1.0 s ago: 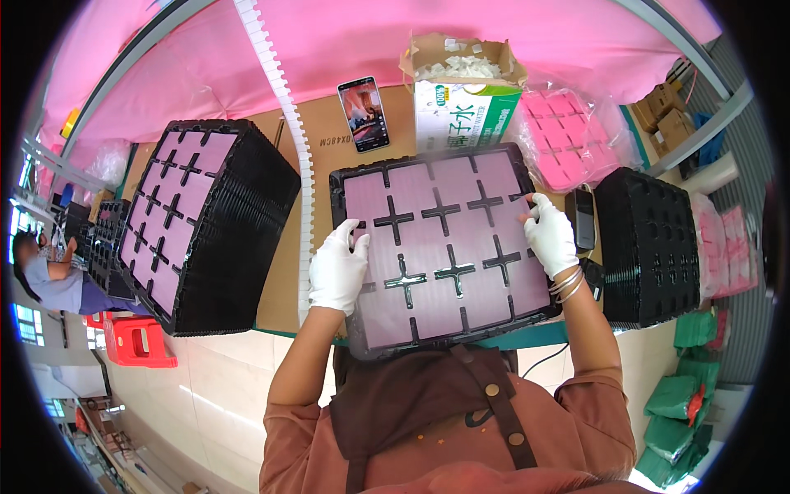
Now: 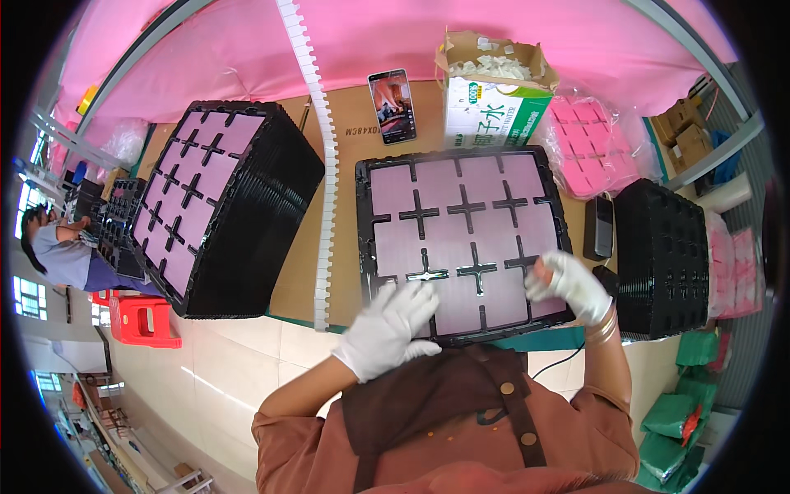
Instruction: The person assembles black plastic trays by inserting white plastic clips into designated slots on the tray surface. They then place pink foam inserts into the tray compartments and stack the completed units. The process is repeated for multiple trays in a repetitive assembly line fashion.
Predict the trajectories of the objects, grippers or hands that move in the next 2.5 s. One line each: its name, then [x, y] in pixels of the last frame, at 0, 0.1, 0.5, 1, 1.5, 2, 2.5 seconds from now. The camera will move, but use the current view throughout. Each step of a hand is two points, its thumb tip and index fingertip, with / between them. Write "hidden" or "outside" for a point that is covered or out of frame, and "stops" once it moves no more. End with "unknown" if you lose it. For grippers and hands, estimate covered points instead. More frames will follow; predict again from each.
black tray with pink foam insert: [464, 241] [464, 241] [465, 240] [382, 201] [186, 189] [194, 184] [191, 180]
left hand: [436, 350]/[433, 297] [417, 357]/[415, 314] [377, 287]/[361, 279] [285, 323]/[250, 297] [162, 269]/[159, 261] [165, 274]/[162, 268] [219, 217]/[195, 186]
right hand: [540, 270]/[538, 271] [549, 287]/[550, 292] [568, 258]/[574, 257] [616, 274]/[598, 241] [531, 278]/[534, 265] [546, 276]/[549, 263] [539, 280]/[544, 267]

